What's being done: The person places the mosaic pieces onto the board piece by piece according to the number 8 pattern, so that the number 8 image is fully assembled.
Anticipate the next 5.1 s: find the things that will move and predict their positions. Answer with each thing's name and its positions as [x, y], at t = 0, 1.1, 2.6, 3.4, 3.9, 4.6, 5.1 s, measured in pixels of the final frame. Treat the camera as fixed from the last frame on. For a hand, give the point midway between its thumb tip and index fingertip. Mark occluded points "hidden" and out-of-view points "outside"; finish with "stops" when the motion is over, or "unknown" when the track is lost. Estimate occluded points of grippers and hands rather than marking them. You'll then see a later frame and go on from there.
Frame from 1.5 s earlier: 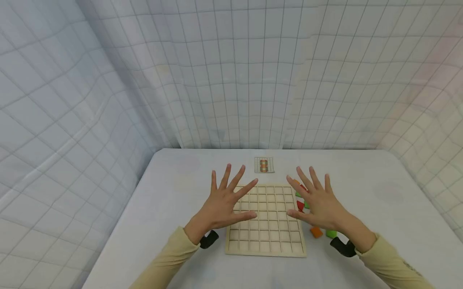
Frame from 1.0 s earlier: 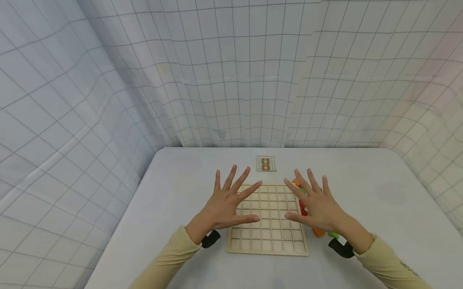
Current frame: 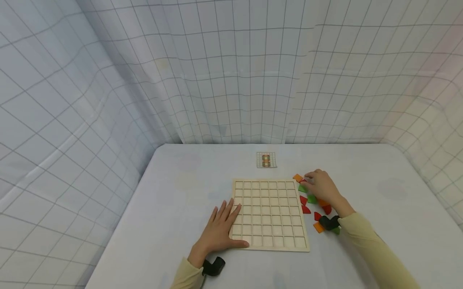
red quarter-circle tile: [305, 181] [293, 178] [257, 192] stops
orange square tile: [297, 177] [297, 177] [297, 177] [297, 177] [297, 177] [298, 176] [281, 181]
right hand: [295, 181] [283, 179] [252, 191] [283, 178] [290, 177] [291, 175] [275, 181]

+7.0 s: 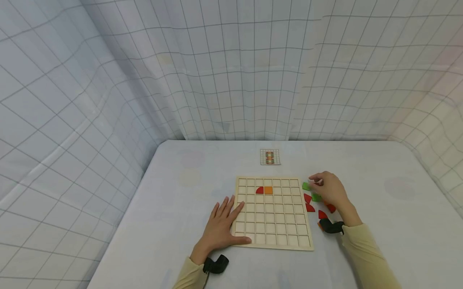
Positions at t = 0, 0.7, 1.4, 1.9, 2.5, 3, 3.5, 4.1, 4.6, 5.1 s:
red quarter-circle tile: hidden [317, 184] [300, 185] [278, 185] [276, 189] stops
green square tile: [306, 186] [306, 186] [306, 186] [306, 186] [306, 186] [306, 186] [306, 186] [307, 186] [306, 184] [276, 190]
right hand: [301, 183] [308, 185] [293, 183] [272, 186] [269, 190] [270, 192] [297, 184] [300, 187] [299, 185] [271, 189]

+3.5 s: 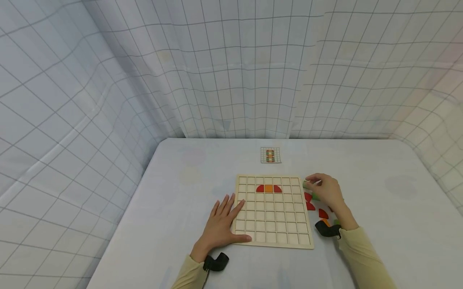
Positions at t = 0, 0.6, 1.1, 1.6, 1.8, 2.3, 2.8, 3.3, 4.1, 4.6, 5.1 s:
green square tile: [307, 185] [307, 185] [307, 183] [277, 189] [269, 193] [260, 196] stops
right hand: [297, 182] [300, 185] [299, 183] [271, 188] [262, 191] [253, 195] [254, 198] [258, 200] [305, 195] [309, 198] [311, 197]

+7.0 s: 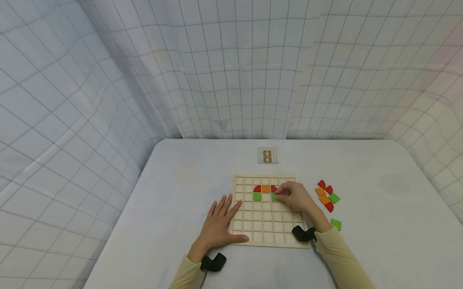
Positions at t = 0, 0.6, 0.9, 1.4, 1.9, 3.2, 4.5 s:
red quarter-circle tile: [305, 197] [305, 197] [305, 197] [305, 196] [306, 195] [257, 204] [258, 205]
right hand: [268, 196] [276, 189] [297, 191] [296, 197] [296, 195] [251, 205] [313, 194]

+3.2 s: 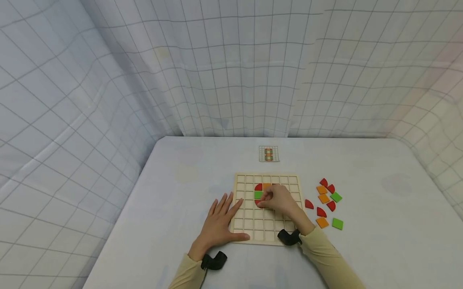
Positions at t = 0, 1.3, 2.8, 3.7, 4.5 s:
orange square tile: [322, 189] [321, 190] [269, 202] stops
right hand: [252, 204] [315, 193] [263, 203] [260, 204] [288, 196]

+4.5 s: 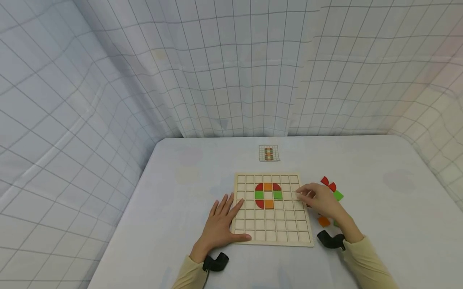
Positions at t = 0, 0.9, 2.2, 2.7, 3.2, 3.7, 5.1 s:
red quarter-circle tile: hidden [310, 203] [278, 204] stops
red quarter-circle tile: [325, 181] [325, 181] [325, 181] [325, 181] [325, 181] [324, 180] [305, 183]
right hand: [289, 196] [300, 202] [271, 203] [270, 203] [274, 200] [312, 185] [297, 185]

